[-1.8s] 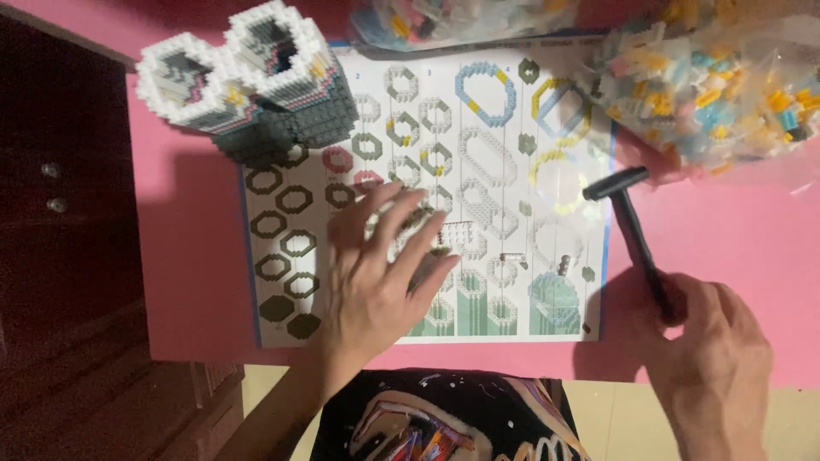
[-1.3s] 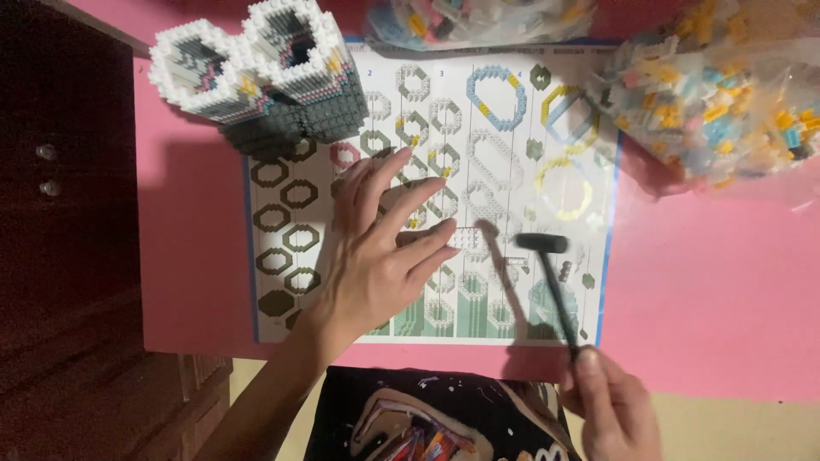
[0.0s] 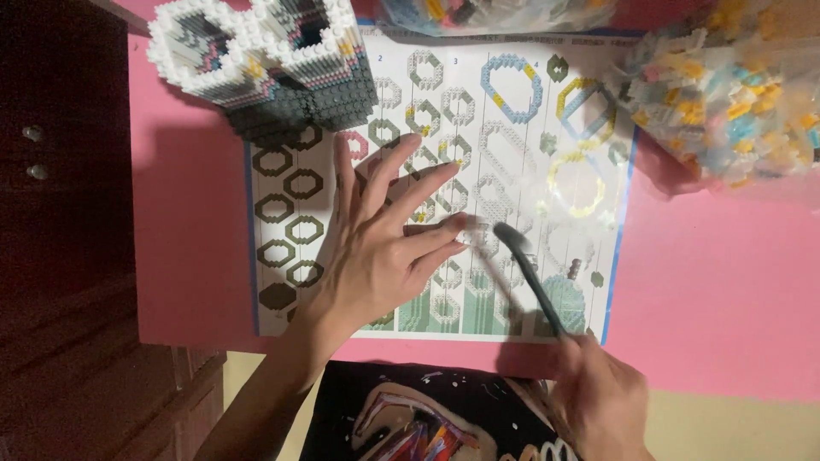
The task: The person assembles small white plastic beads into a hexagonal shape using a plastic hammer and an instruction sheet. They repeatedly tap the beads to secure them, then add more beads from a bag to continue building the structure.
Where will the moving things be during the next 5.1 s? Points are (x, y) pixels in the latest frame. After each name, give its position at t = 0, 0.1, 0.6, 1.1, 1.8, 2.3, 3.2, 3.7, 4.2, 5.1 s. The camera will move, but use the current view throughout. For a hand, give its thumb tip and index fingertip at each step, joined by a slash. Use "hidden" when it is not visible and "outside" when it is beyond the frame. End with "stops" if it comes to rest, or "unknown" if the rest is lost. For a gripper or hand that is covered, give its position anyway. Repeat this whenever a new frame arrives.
black plastic hammer: (533, 279) (532, 277) (564, 296) (531, 271) (539, 299) (540, 288) (631, 242) stops
flat white bead assembly: (466, 234) (468, 233) (469, 235) (464, 234) (467, 233) (465, 235) (473, 233) (472, 231) (483, 244) (494, 246)
small white bead piece: (527, 260) (527, 260) (527, 260) (527, 260) (527, 260) (527, 260) (527, 260) (532, 255) (539, 248) (521, 240)
left hand: (472, 244)/(475, 228) (471, 241)/(468, 228) (466, 240)/(462, 237) (467, 242)/(462, 229) (463, 242)/(462, 230) (464, 243)/(456, 234) (485, 251)/(474, 193) (488, 250)/(491, 232) (490, 260)/(478, 232) (501, 254)/(500, 224)
right hand: (566, 350)/(563, 360) (575, 350)/(569, 365) (612, 364)/(580, 375) (579, 342)/(573, 358) (594, 359)/(579, 374) (587, 356)/(573, 376) (549, 283)/(575, 272) (526, 299)/(541, 251) (551, 259)/(542, 255) (536, 238)/(517, 264)

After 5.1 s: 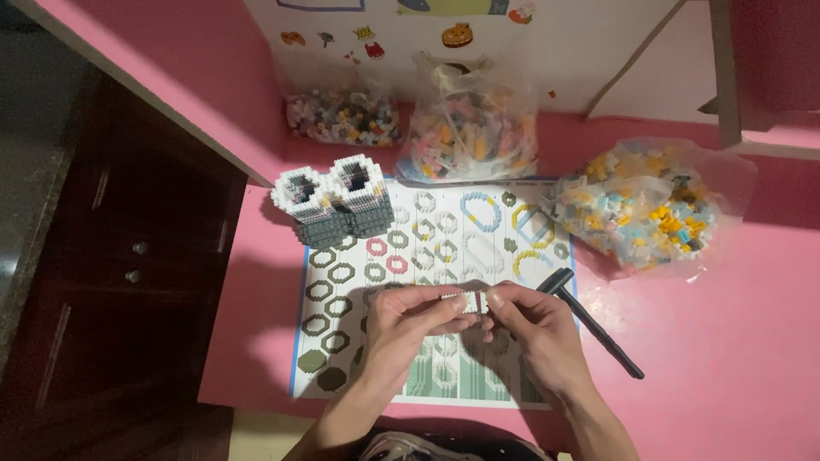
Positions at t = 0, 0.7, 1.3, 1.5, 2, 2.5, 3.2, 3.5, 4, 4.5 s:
flat white bead assembly: (463, 302) (461, 308) (461, 313) (462, 313) (463, 313) (463, 313) (466, 319) stops
small white bead piece: (484, 302) (477, 306) (476, 312) (477, 312) (477, 313) (479, 313) (477, 318) hidden hidden hidden
left hand: (466, 305)/(468, 290) (467, 310)/(464, 296) (466, 315)/(465, 302) (468, 316)/(466, 304) (468, 318)/(467, 306) (470, 322)/(470, 305) (469, 322)/(471, 310) (475, 328)/(475, 317) (474, 327)/(472, 312) (466, 325)/(470, 315)
right hand: (490, 296)/(481, 316) (485, 301)/(473, 312) (482, 305)/(471, 314) (484, 307)/(471, 320) (485, 308)/(472, 319) (486, 308)/(474, 314) (485, 316)/(474, 321) (482, 322)/(471, 326) (480, 325)/(472, 330) (475, 330)/(470, 328)

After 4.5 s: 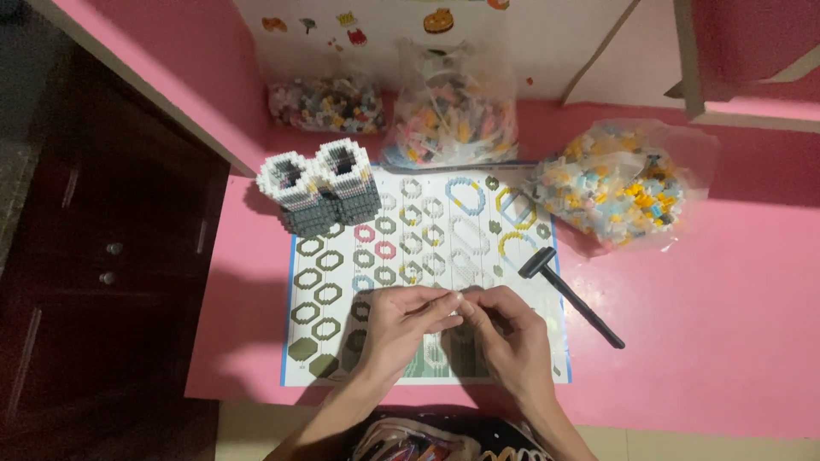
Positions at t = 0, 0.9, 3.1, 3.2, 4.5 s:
flat white bead assembly: (455, 300) (453, 319) (466, 284) (458, 299) (457, 308)
small white bead piece: hidden (467, 319) hidden (493, 310) (478, 321)
left hand: (456, 302)/(460, 294) (451, 322)/(461, 307) (476, 290)/(475, 290) (463, 302)/(468, 291) (460, 303)/(464, 301)
right hand: (464, 307)/(460, 306) (472, 315)/(463, 315) (506, 305)/(494, 318) (494, 311)/(487, 314) (484, 323)/(480, 329)

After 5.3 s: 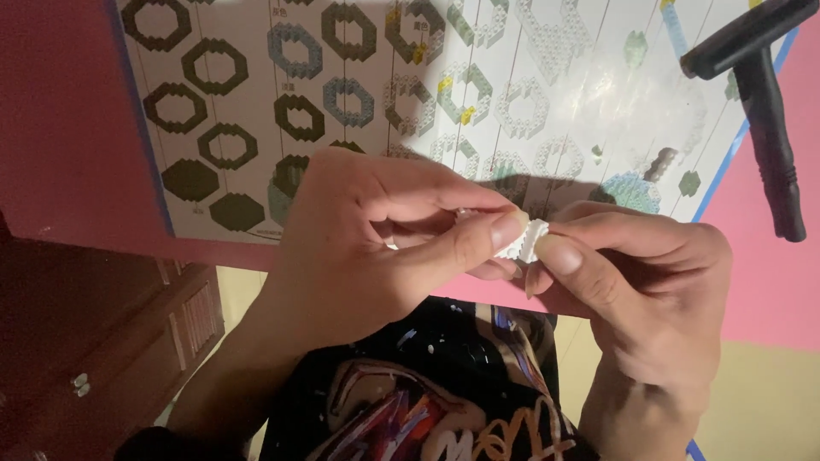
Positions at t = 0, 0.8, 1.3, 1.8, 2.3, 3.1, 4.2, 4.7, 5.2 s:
black plastic hammer: (762, 109) (762, 109) (762, 109) (762, 109) (762, 109) (762, 109) (762, 109) (762, 109) (784, 164)
flat white bead assembly: (502, 236) (502, 221) (494, 206) (468, 207) (472, 213) (470, 241) (508, 217) (489, 179) (486, 172)
small white bead piece: (534, 239) (531, 220) (521, 207) (514, 212) (521, 221) (519, 261) (550, 217) (513, 181) (511, 174)
left hand: (514, 225)/(534, 212) (508, 213)/(524, 195) (494, 211)/(507, 182) (469, 219)/(491, 197) (494, 239)/(501, 194) (507, 261)/(508, 235) (527, 275)/(505, 145) (496, 185)/(469, 156) (493, 187)/(478, 151)
right hand: (547, 247)/(536, 238) (543, 237)/(535, 223) (521, 220)/(524, 209) (511, 215)/(512, 206) (519, 225)/(522, 212) (505, 273)/(502, 242) (536, 242)/(518, 243) (680, 225)/(688, 209) (778, 253)/(793, 243)

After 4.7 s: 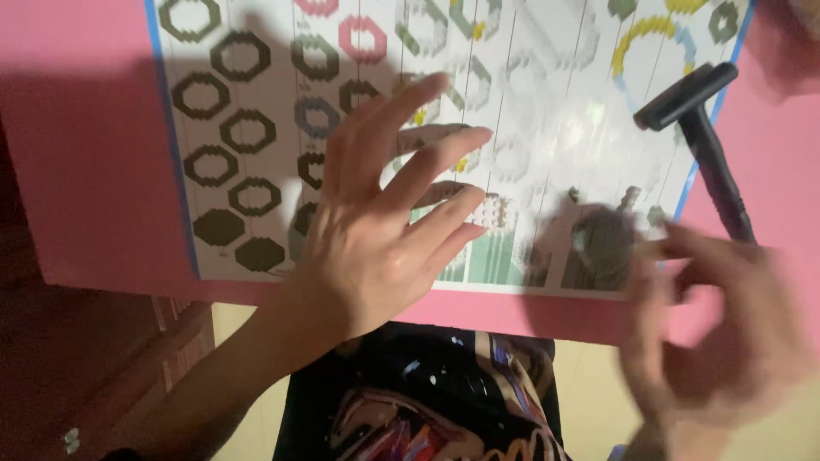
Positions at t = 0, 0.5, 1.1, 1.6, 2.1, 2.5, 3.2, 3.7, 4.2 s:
black plastic hammer: (709, 151) (741, 190) (566, 256) (602, 279) (635, 299) (665, 320) (632, 288) (645, 300) (579, 254)
left hand: (494, 216)/(471, 193) (492, 218)/(478, 188) (480, 175)/(475, 136) (486, 179)/(484, 154) (482, 185)/(483, 157) (490, 185)/(485, 157) (482, 177)/(484, 158) (480, 181)/(480, 148) (483, 184)/(479, 149)
right hand: (653, 244)/(658, 230) (746, 268)/(757, 258) (596, 340)/(595, 331) (632, 364)/(628, 355) (665, 380)/(633, 375) (643, 377)/(626, 380) (644, 373)/(620, 369) (653, 386)/(620, 388) (609, 343)/(597, 342)

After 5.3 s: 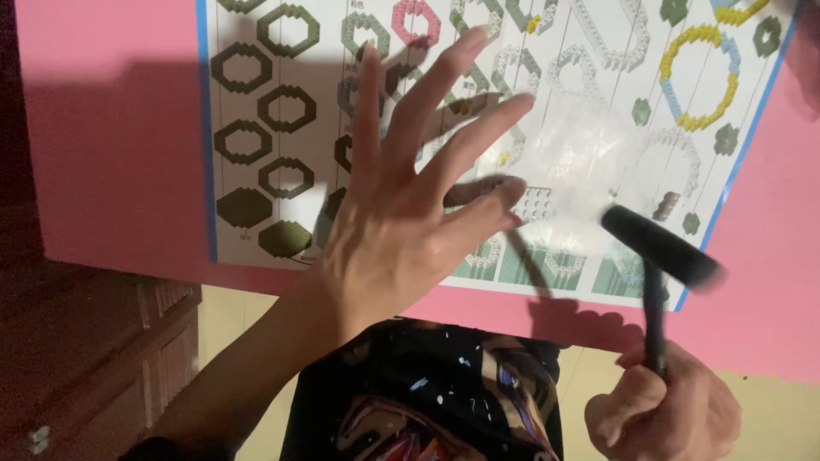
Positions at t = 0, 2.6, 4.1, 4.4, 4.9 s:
black plastic hammer: (655, 292) outside stops
flat white bead assembly: (530, 202) (520, 203) (486, 235) (526, 242) (540, 265)
small white bead piece: (666, 206) (686, 208) (618, 266) (604, 235) (575, 251)
left hand: (544, 200)/(529, 165) (582, 332)/(619, 184) (496, 264)/(504, 263) (518, 272)/(537, 231) (547, 294)/(564, 221)
right hand: (654, 350)/(633, 342) (663, 216)/(719, 194) (597, 261)/(609, 257) (598, 244)/(603, 236) (589, 260)/(577, 255)

